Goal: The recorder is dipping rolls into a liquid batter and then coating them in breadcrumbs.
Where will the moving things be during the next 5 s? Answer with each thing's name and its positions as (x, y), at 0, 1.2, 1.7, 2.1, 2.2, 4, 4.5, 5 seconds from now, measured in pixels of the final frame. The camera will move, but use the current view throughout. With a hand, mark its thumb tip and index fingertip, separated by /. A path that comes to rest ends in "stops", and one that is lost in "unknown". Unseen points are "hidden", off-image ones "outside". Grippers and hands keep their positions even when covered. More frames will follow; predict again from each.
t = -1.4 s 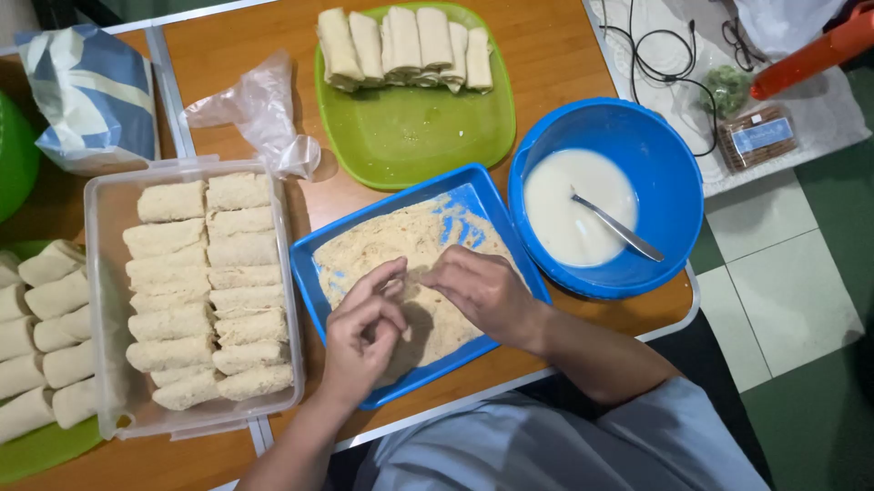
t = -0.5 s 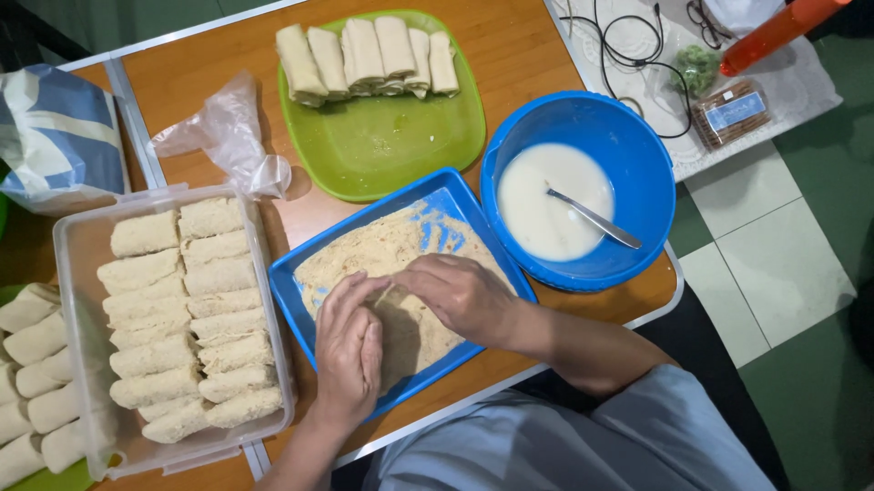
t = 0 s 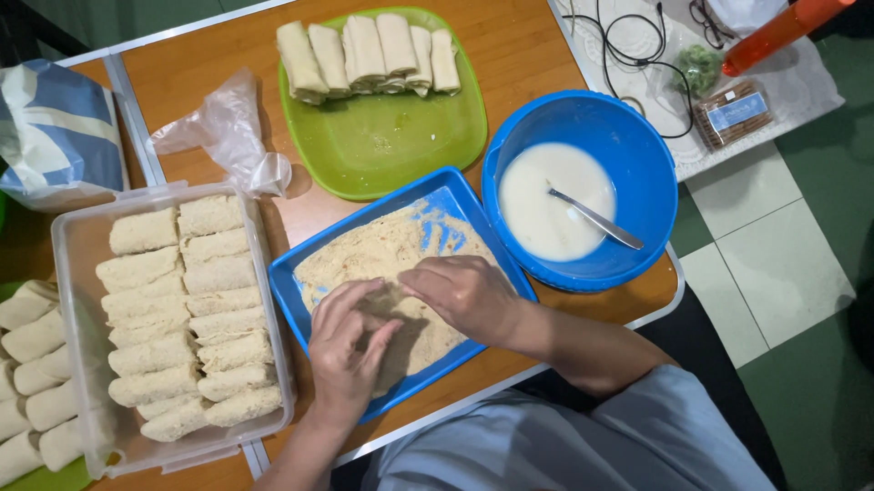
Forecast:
left hand: (400, 324)/(379, 327) (395, 320)/(383, 309) (388, 317)/(389, 306) (378, 333)/(379, 339) (377, 339)/(379, 342) unknown
right hand: (411, 291)/(405, 278) (411, 299)/(422, 292) (417, 293)/(401, 283) (419, 294)/(399, 284) (416, 297)/(404, 290) (425, 315)/(418, 307) (423, 308)/(415, 299) (531, 265)/(519, 248)

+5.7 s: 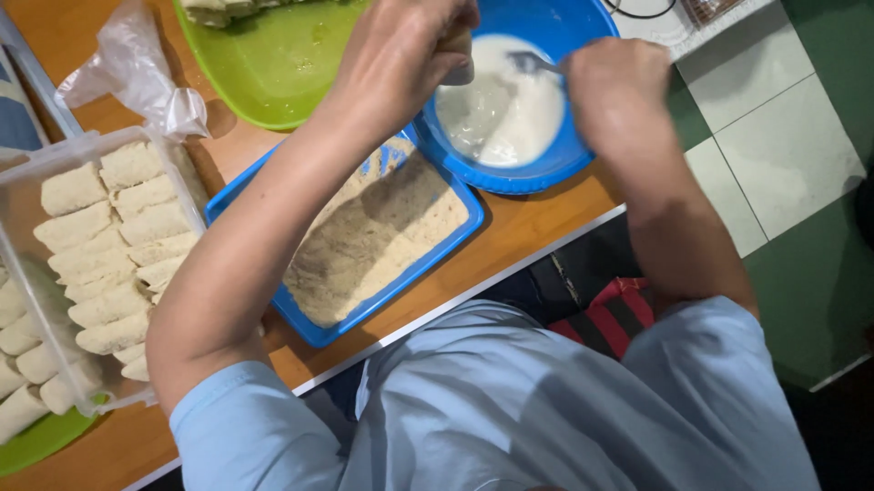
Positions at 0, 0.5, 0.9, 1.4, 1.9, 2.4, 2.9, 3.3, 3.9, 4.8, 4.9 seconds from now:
metal fork: (549, 67) (542, 62) (556, 76) (536, 75) (579, 78) (543, 59) (575, 62) (567, 72) (559, 64) (503, 135) (502, 133)
pale wrapped dough roll: (456, 63) (455, 63) (454, 62) (458, 65) (462, 69) (463, 73) (489, 114) (487, 93) (477, 85) (464, 101) (464, 101)
left hand: (460, 57)/(465, 17) (455, 62)/(460, 22) (455, 61)/(454, 23) (456, 63)/(457, 26) (459, 68)/(463, 32) (464, 72)/(465, 35) (490, 89)/(500, 59) (472, 68)/(484, 54) (438, 63)/(467, 42) (454, 67)/(468, 44) (455, 69)/(469, 44)
right hand: (582, 94)/(583, 88) (575, 72)/(565, 71) (592, 81)/(584, 83) (568, 80)/(556, 75) (619, 87)/(626, 93) (572, 67)/(567, 66) (629, 74)/(622, 67) (615, 79)/(605, 70) (595, 76)/(591, 67) (547, 139)/(538, 131) (548, 151)/(537, 139)

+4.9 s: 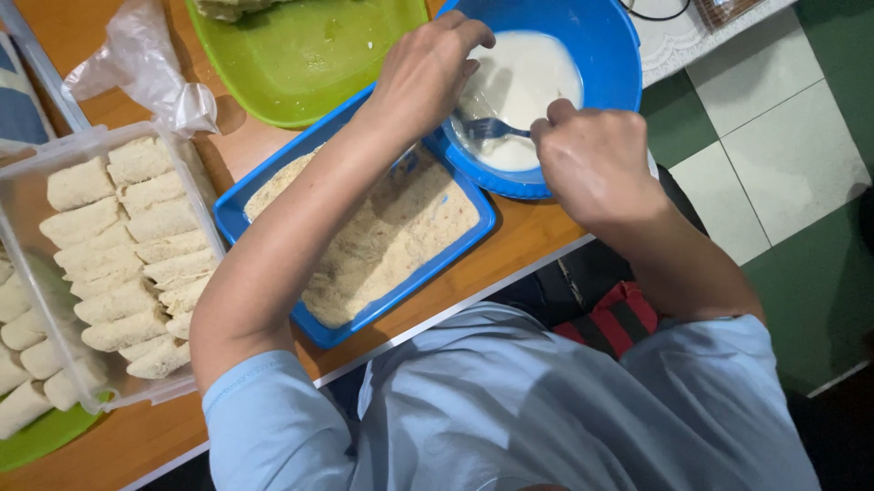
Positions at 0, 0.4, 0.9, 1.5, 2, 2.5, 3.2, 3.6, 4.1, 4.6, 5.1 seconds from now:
metal fork: (516, 131) (542, 86) (596, 55) (563, 87) (561, 100) (528, 125) (529, 135) (534, 135) (584, 85) (547, 106) (576, 100)
pale wrapped dough roll: (478, 98) (510, 69) (522, 70) (522, 70) (498, 104) (474, 127) (488, 137) (485, 139) (480, 78) (491, 83) (491, 84)
left hand: (470, 66)/(485, 42) (472, 66)/(485, 42) (474, 68)/(486, 44) (472, 67)/(486, 44) (471, 67)/(487, 46) (469, 91)/(485, 68) (472, 133)/(481, 107) (479, 131)/(484, 112) (473, 55)/(484, 36) (492, 61)/(496, 40) (490, 57)/(499, 39)
right hand: (561, 151)/(551, 138) (585, 91)/(584, 93) (634, 61)/(633, 54) (604, 93)/(601, 85) (599, 98)/(599, 92) (550, 127)/(543, 123) (562, 139)/(550, 125) (566, 137)/(552, 125) (633, 97)/(630, 84) (601, 105)/(595, 101) (610, 102)/(614, 96)

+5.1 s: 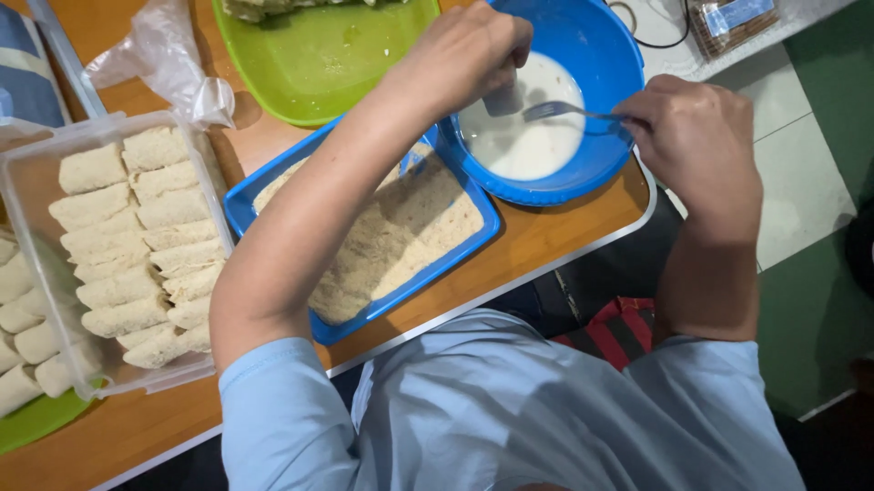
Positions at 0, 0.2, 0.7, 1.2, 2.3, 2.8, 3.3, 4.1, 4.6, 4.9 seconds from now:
metal fork: (587, 115) (569, 106) (553, 115) (561, 120) (547, 108) stops
pale wrapped dough roll: (501, 95) (520, 89) (520, 100) (526, 93) (360, 185) (352, 219) (371, 219) (372, 207) (365, 198) (365, 198)
left hand: (503, 69)/(513, 52) (523, 67)/(528, 46) (527, 76)/(532, 65) (529, 73)/(529, 53) (347, 181)/(334, 162) (343, 238)/(314, 208) (332, 236)/(302, 184) (351, 237)/(333, 194) (358, 274)/(320, 213) (338, 264)/(336, 241)
right hand: (617, 119)/(621, 113) (599, 112)/(593, 101) (576, 116)/(568, 104) (565, 107)/(571, 67) (405, 250)/(385, 223) (392, 172)/(372, 163) (332, 198)/(326, 176) (390, 225)/(334, 175) (407, 271)/(385, 240) (390, 254)/(372, 246)

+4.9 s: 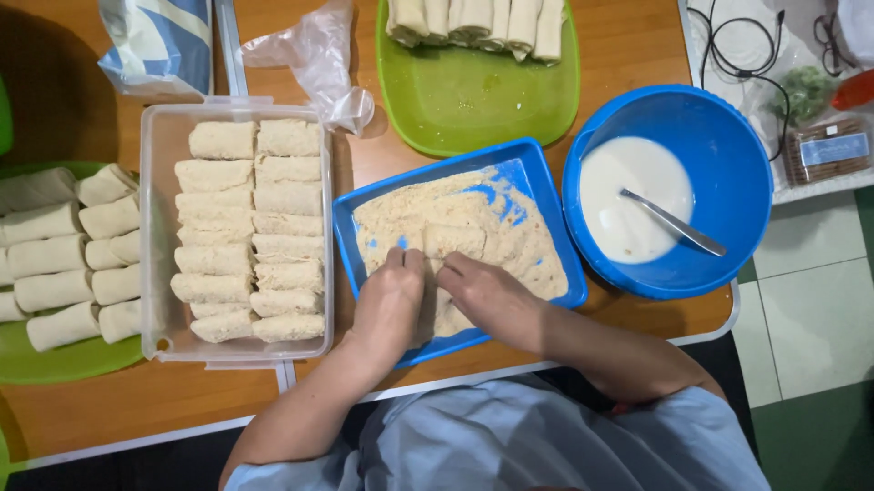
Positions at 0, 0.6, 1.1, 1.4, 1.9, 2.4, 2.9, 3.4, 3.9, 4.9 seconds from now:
pale wrapped dough roll: (453, 240) (455, 241) (457, 241) (458, 242) (459, 244) (456, 247) (452, 250) (455, 249) (450, 243) (440, 217)
left hand: (403, 292)/(410, 270) (412, 260)/(417, 211) (409, 259)/(408, 203) (435, 288)/(424, 216) (411, 276)/(424, 218) (424, 272)/(441, 227) (438, 272)/(435, 223) (434, 272)/(437, 246) (420, 261)/(429, 224) (448, 283)/(407, 222)
right hand: (458, 299)/(445, 288) (455, 297)/(440, 237) (446, 302)/(429, 246) (477, 285)/(478, 221) (512, 250)/(496, 240) (470, 271)/(451, 239) (474, 269)/(452, 223) (484, 272)/(483, 252) (443, 344)/(432, 330) (481, 304)/(479, 253)

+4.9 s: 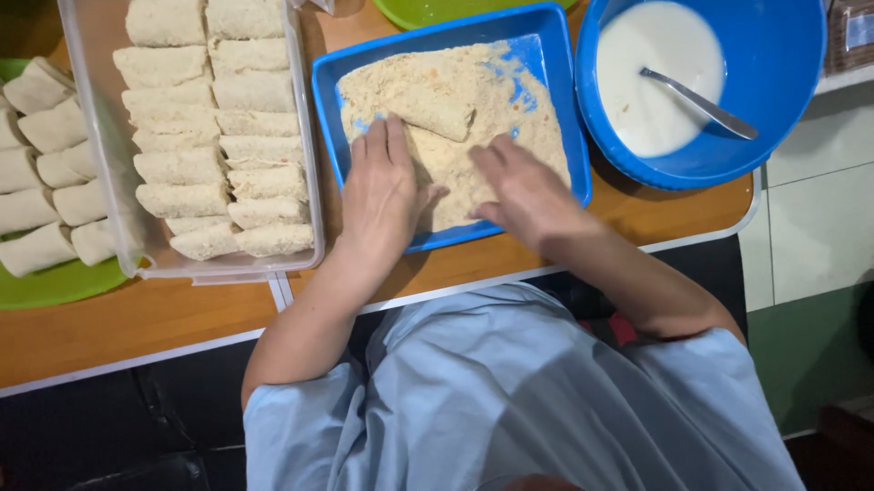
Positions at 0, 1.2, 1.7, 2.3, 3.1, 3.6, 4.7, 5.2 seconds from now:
pale wrapped dough roll: (432, 110) (442, 119) (470, 132) (448, 136) (443, 149) (434, 145) (260, 187) (166, 215)
left hand: (441, 191)/(394, 115) (424, 151)/(418, 93) (457, 172)/(446, 115) (435, 153)/(425, 114) (434, 169)/(434, 123) (437, 162)/(426, 129) (263, 202)/(243, 164) (162, 222)/(148, 197)
right hand: (476, 212)/(475, 155) (456, 156)/(451, 93) (456, 157)/(461, 117) (453, 166)/(455, 121) (446, 165)/(451, 128) (496, 133)/(479, 107) (465, 148)/(463, 131) (464, 149)/(462, 129)

